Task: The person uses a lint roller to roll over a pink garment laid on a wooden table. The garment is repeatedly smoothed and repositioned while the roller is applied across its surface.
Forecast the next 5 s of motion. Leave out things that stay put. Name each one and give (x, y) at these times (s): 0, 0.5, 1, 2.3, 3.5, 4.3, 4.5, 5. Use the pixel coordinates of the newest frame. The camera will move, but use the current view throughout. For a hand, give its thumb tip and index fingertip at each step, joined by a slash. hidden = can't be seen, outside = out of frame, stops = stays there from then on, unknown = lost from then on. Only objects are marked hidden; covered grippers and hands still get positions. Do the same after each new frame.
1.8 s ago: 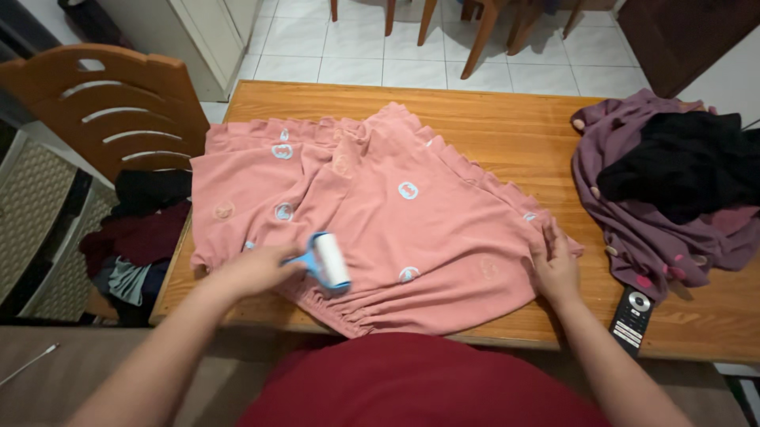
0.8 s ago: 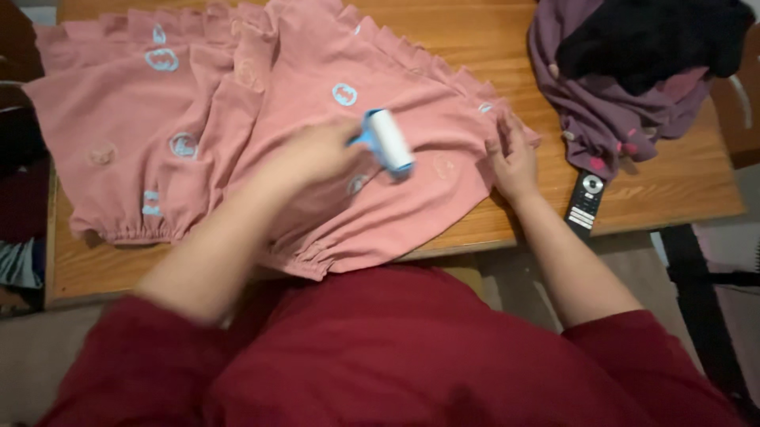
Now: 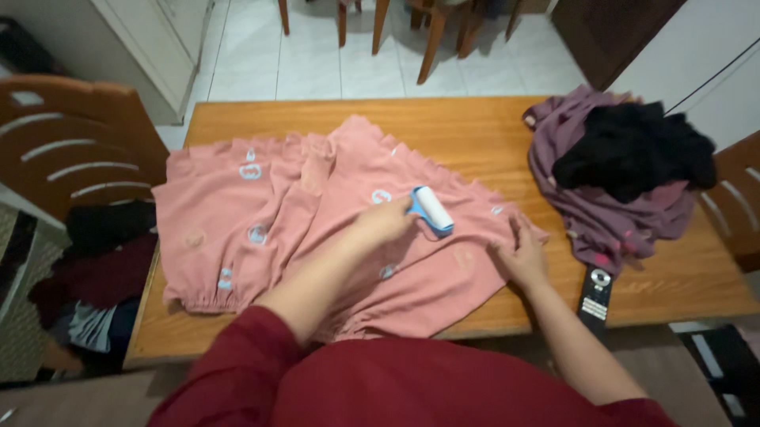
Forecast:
blue and white lint roller: (430, 210) (356, 243) (316, 243) (349, 175) (344, 181) (365, 277) (443, 291) (357, 256)
left hand: (417, 215)/(413, 208) (339, 250)/(335, 234) (304, 260)/(298, 251) (345, 183)/(334, 184) (340, 188)/(335, 191) (316, 269)/(310, 237) (321, 276)/(307, 237) (306, 265)/(306, 238)
right hand: (493, 242)/(516, 214) (489, 229)/(508, 204) (426, 194)/(426, 176) (432, 192)/(441, 167) (428, 201)/(421, 201) (393, 288)/(377, 275) (470, 307)/(450, 292) (366, 265)/(362, 258)

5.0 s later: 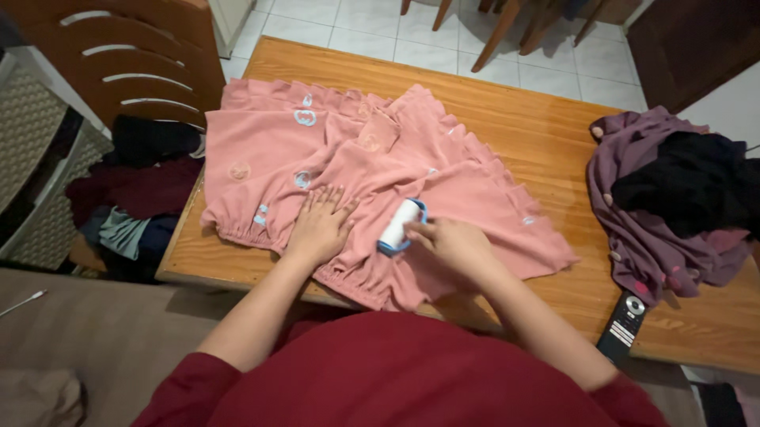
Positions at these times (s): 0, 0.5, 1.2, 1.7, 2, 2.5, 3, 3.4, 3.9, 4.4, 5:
blue and white lint roller: (404, 227) (505, 271) (533, 218) (470, 259) (485, 253) (462, 253) (407, 257) (462, 245) (510, 221) (560, 224) (380, 188)
pink ruffled shorts: (378, 193) (373, 187) (373, 190) (373, 199) (373, 199) (373, 199) (373, 199) (377, 205) (366, 202) (400, 202) (404, 206)
left hand: (349, 224)/(354, 198) (340, 197)/(334, 168) (371, 282)/(376, 272) (360, 298)/(365, 227) (364, 284)/(360, 222) (365, 275)/(364, 227) (363, 290)/(351, 220) (358, 279)/(350, 241) (400, 276)/(401, 253) (364, 261)/(367, 213) (354, 264)/(360, 226)
right hand: (413, 237)/(408, 230) (527, 288)/(525, 269) (551, 248)/(568, 235) (480, 247)/(476, 232) (498, 241)/(494, 225) (476, 240)/(468, 225) (423, 244)/(415, 227) (487, 238)/(482, 224) (512, 255)/(535, 221) (558, 260)/(601, 209) (398, 205)/(394, 184)

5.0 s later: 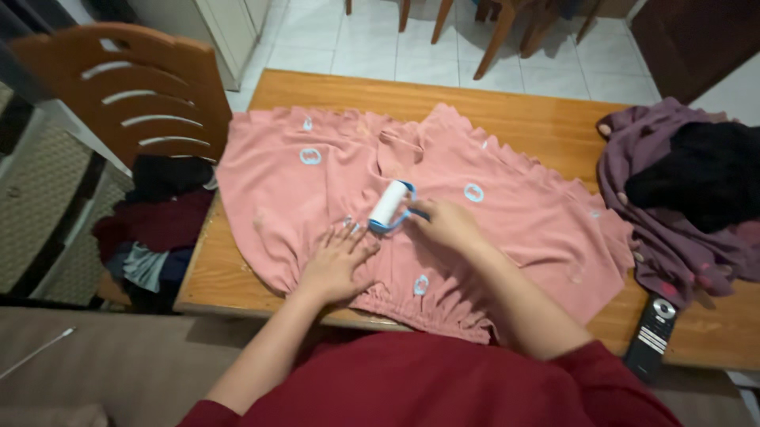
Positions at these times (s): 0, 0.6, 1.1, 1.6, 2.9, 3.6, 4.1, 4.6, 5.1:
blue and white lint roller: (392, 206) (500, 256) (425, 149) (499, 265) (447, 273) (483, 294) (341, 212) (491, 288) (373, 220)
left hand: (372, 284)/(374, 245) (424, 239)/(408, 190) (429, 229)/(405, 174) (423, 241)/(398, 187) (356, 245)/(355, 226) (331, 263)/(317, 233) (321, 254)/(312, 231) stops
right hand: (411, 222)/(406, 202) (524, 289)/(520, 266) (430, 170)/(433, 157) (506, 289)/(509, 271) (479, 290)/(470, 268) (514, 319)/(507, 295) (361, 233)/(355, 210) (518, 312)/(513, 290) (391, 239)/(383, 213)

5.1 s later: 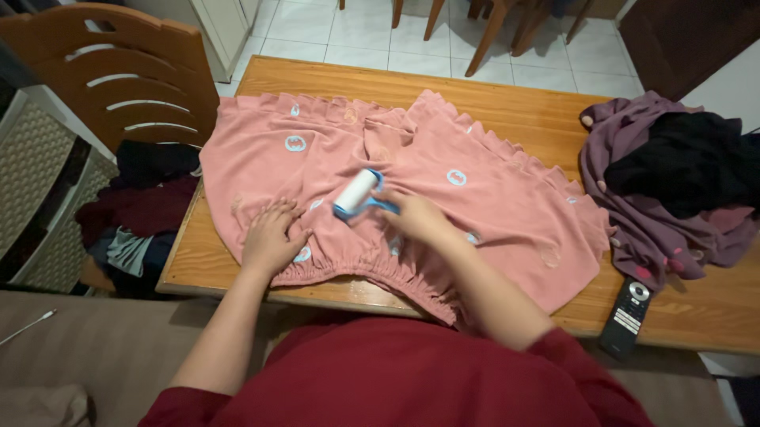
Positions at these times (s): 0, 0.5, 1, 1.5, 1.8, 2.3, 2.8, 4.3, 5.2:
blue and white lint roller: (360, 195) (475, 263) (457, 208) (477, 213) (360, 217) (434, 229) (393, 206) (483, 234) (514, 262)
left hand: (309, 233)/(299, 210) (310, 235)/(299, 211) (339, 271)/(341, 255) (343, 240)/(337, 201) (324, 212)/(319, 180) (318, 212)/(321, 193) (308, 211)/(307, 195) (418, 233)/(420, 196) (407, 253)/(411, 190)
right hand: (377, 213)/(370, 188) (499, 289)/(494, 264) (477, 234)/(486, 216) (506, 247)/(513, 209) (383, 222)/(375, 207) (467, 235)/(456, 220) (414, 206)/(409, 194) (510, 247)/(502, 230) (538, 277)/(538, 264)

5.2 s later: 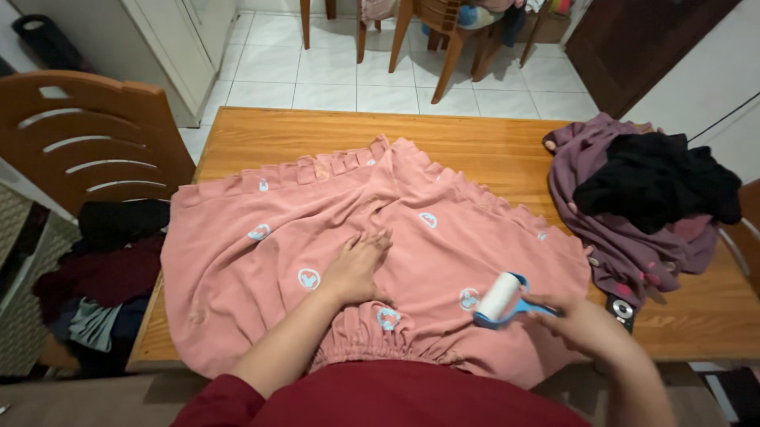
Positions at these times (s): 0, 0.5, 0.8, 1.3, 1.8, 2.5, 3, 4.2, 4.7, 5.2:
blue and white lint roller: (502, 300) (398, 201) (507, 278) (461, 229) (497, 259) (450, 198) (540, 255) (365, 296) (588, 301) (533, 225)
left hand: (392, 305)/(389, 238) (395, 307)/(387, 229) (390, 321)/(399, 266) (397, 230)/(382, 194) (397, 231)/(366, 189) (390, 229)/(375, 195) (392, 238)/(388, 215) (358, 255)/(364, 244) (417, 257)/(403, 229) (483, 320)/(483, 248)
right hand: (529, 314)/(526, 298) (416, 216)/(416, 200) (540, 302)/(537, 284) (486, 243)/(481, 226) (530, 277)/(526, 262) (472, 207)/(472, 190) (580, 263)/(572, 254) (397, 289)/(384, 277) (621, 320)/(615, 299) (547, 252)/(546, 232)

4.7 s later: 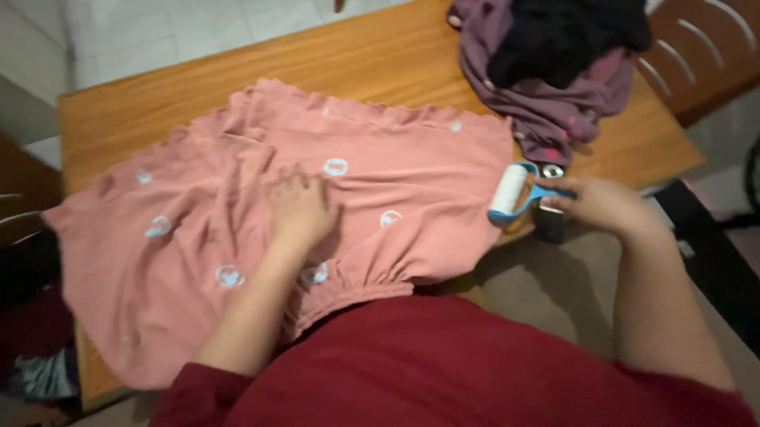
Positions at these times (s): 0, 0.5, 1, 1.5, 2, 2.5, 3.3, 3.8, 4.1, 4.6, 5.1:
blue and white lint roller: (514, 193) (448, 133) (515, 182) (428, 135) (329, 234) (416, 201) (394, 202) (271, 231) (384, 198) (463, 159) (306, 237)
pink ruffled shorts: (279, 219) (279, 219) (279, 219) (284, 206) (254, 227) (254, 227) (254, 227) (254, 227) (254, 227) (299, 213) (310, 211)
left hand: (341, 202)/(318, 176) (422, 242)/(406, 171) (412, 242)/(391, 181) (296, 236)/(285, 204) (333, 284)/(292, 227) (324, 289)/(279, 230) (287, 262)/(254, 227) (294, 254)/(243, 223) (308, 270)/(283, 236) (392, 254)/(390, 214) (251, 273)/(202, 243)
right hand: (544, 203)/(537, 184) (467, 157)/(463, 136) (548, 192)/(540, 177) (449, 163)/(450, 139) (365, 227)/(351, 205) (446, 194)/(436, 180) (421, 197)/(409, 184) (294, 223)/(283, 211) (415, 194)/(401, 178) (492, 183)/(484, 143) (339, 237)/(317, 223)

